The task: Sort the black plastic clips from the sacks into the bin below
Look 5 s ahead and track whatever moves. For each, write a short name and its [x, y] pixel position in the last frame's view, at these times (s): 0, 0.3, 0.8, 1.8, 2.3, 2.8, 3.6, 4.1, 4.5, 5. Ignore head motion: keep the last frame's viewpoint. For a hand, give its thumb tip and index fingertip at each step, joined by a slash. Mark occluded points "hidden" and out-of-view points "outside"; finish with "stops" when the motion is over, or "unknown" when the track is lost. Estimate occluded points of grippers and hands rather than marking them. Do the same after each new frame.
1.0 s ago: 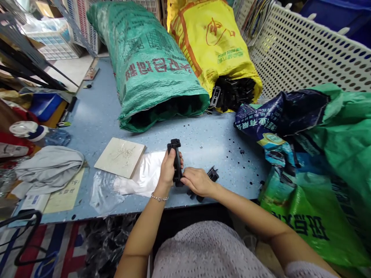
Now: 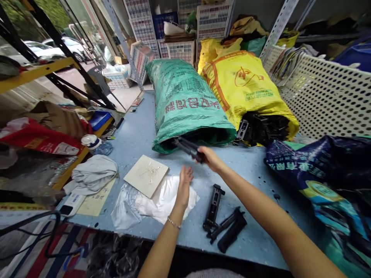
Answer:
black plastic clip: [213, 207] [213, 207] [213, 207] [213, 207] [213, 207] [213, 207] [213, 207] [213, 207] [213, 207] [230, 225]
black plastic clip: [189, 149] [192, 190] [192, 189] [237, 234] stops
black plastic clip: hidden hidden hidden [191, 174] [188, 186] [185, 186] [209, 202] stops
black plastic clip: hidden hidden hidden hidden hidden hidden [210, 187] [202, 197] [189, 203] [196, 209]
left hand: [188, 176]/[191, 168] [189, 178]/[195, 176] [193, 180]/[196, 179] [194, 177]/[192, 167] [193, 179]/[192, 177] [191, 191]/[187, 184] [216, 187]/[207, 173] [206, 186]/[208, 178] [188, 187]/[192, 183] [199, 197]/[200, 192]
right hand: [196, 152]/[192, 155] [204, 178]/[203, 183] [200, 207]/[206, 214] [198, 169]/[194, 169] [197, 194]/[199, 196] [199, 161]/[201, 164] [219, 179]/[221, 182] [210, 182]/[211, 184] [194, 221]/[199, 223] [230, 222]/[232, 201]

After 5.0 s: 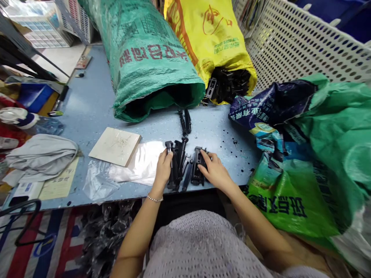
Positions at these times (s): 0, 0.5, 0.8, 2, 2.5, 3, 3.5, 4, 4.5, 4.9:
black plastic clip: [198, 166] [202, 145] [200, 151] stops
black plastic clip: [180, 158] [180, 158] [180, 158] [180, 158] [180, 158] [184, 156] [167, 149] [152, 153] [155, 175] [151, 176]
black plastic clip: [170, 163] [170, 162] [184, 151] [155, 179] [135, 185] hidden hidden hidden hidden hidden
small clear plastic bag: hidden hidden hidden [140, 170] [129, 181] hidden hidden hidden hidden hidden
small clear plastic bag: hidden hidden hidden hidden hidden hidden hidden [148, 175] [140, 171] [140, 170]
left hand: [171, 152]/[173, 149] [163, 152]/[167, 149] [162, 162]/[160, 157] [137, 177]/[137, 161] [136, 204]/[131, 192] [90, 249]/[89, 252] [137, 185]/[137, 182] [146, 167]/[146, 166] [135, 174]/[135, 157] [137, 184]/[137, 166]
right hand: [200, 166]/[201, 151] [200, 155]/[196, 143] [183, 165]/[182, 161] [158, 177]/[156, 176] [141, 184]/[140, 182] [178, 149]/[168, 150] [173, 162]/[172, 163] [154, 162]/[154, 163] [160, 181]/[166, 185] [155, 176]/[155, 180]

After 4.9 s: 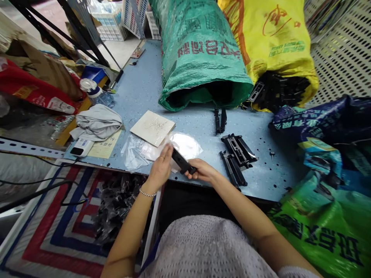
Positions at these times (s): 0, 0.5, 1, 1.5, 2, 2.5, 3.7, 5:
black plastic clip: [237, 151] [237, 151] [237, 151] [237, 151] [237, 151] [237, 151] [230, 153] [194, 152]
black plastic clip: [234, 170] [234, 170] [230, 168] [208, 144] [193, 157] [172, 164] hidden hidden
black plastic clip: [182, 161] [157, 183] hidden hidden hidden hidden hidden hidden
small clear plastic bag: [174, 152] [157, 182] hidden hidden hidden hidden hidden hidden
small clear plastic bag: hidden hidden hidden [182, 152] [177, 152] [166, 159] hidden hidden
left hand: [168, 164]/[174, 147] [147, 208]/[155, 196] [134, 186]/[130, 192] [183, 153]/[180, 153] [167, 150]/[173, 138] [179, 187]/[186, 172] [130, 207]/[124, 209] [173, 151]/[178, 150]
right hand: [186, 162]/[184, 166] [203, 184]/[197, 182] [232, 174]/[231, 175] [206, 151]/[202, 151] [197, 163]/[192, 163] [178, 175]/[178, 169] [235, 148]/[222, 142] [205, 159]/[199, 166]

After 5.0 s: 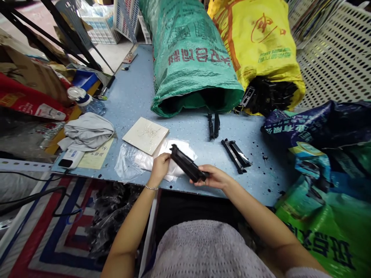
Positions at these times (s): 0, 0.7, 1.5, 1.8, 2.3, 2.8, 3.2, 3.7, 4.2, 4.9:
black plastic clip: [237, 155] [237, 155] [237, 152] [220, 150] [190, 140] [181, 172] [176, 163] [147, 208] hidden hidden
black plastic clip: [213, 126] [213, 126] [213, 126] [213, 126] [213, 126] [213, 126] [213, 126] [213, 126] [212, 133] [201, 149]
small clear plastic bag: hidden hidden hidden hidden [175, 161] [172, 157] [174, 155] [150, 196] hidden hidden
left hand: [168, 159]/[172, 158] [173, 174]/[181, 157] unknown
right hand: [199, 168]/[193, 175] [188, 164]/[183, 169] [239, 163]/[245, 163] [221, 162]/[220, 156] [194, 149]/[188, 152] [193, 174]/[185, 176] [183, 167]/[180, 155] [187, 176]/[176, 170] [217, 138]/[217, 129] [207, 163]/[205, 153]

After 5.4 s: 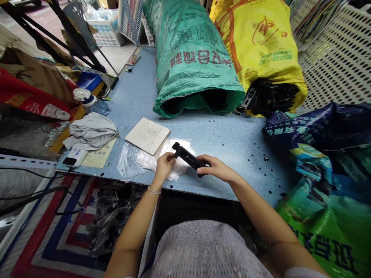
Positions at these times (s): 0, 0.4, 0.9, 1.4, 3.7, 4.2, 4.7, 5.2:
black plastic clip: [189, 158] [188, 152] [184, 157] [150, 212] hidden hidden hidden hidden
black plastic clip: hidden hidden hidden hidden hidden [241, 131] [239, 146] [211, 163]
black plastic clip: hidden hidden hidden hidden hidden [215, 148] [207, 128] [207, 128]
small clear plastic bag: [178, 160] [177, 156] [180, 153] [154, 201] hidden hidden hidden hidden
left hand: [175, 158]/[175, 157] [168, 159]/[174, 155] [180, 175]/[186, 159] [159, 212]/[162, 197] [201, 98]/[197, 91] [215, 136]/[214, 123] [235, 148]/[230, 134] unknown
right hand: [198, 169]/[195, 161] [190, 159]/[188, 159] [190, 161]/[187, 154] [175, 211]/[163, 200] [215, 105]/[215, 99] [232, 138]/[240, 134] [240, 161]/[240, 151] [220, 151]/[217, 160]

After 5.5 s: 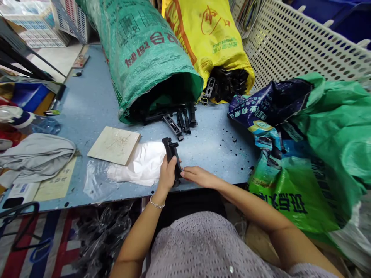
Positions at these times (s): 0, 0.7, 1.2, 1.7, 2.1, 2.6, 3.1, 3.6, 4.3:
black plastic clip: [172, 160] [199, 167] stops
black plastic clip: [173, 127] [163, 149] [166, 152] [185, 161] [187, 163] stops
black plastic clip: [192, 114] [192, 114] [192, 114] [192, 117] [175, 146] [171, 155] [169, 154] [177, 160] [187, 166]
black plastic clip: [183, 120] [183, 120] [183, 120] [183, 120] [183, 120] [183, 120] [183, 120] [182, 117] [171, 159]
left hand: [174, 156]/[177, 160] [163, 144]/[166, 143] [168, 145]/[170, 147] [185, 157]/[178, 148] [178, 142]/[168, 132] [173, 151]/[170, 137] [169, 149]/[167, 138] [176, 157]/[171, 149] [171, 151]/[177, 149]
right hand: [182, 172]/[188, 179] [171, 149]/[172, 147] [174, 168]/[178, 168] [192, 117]/[197, 114] [186, 145]/[184, 147] [180, 138]/[182, 140] [178, 146]/[180, 149] [180, 128]/[185, 123] [172, 142]/[175, 139]

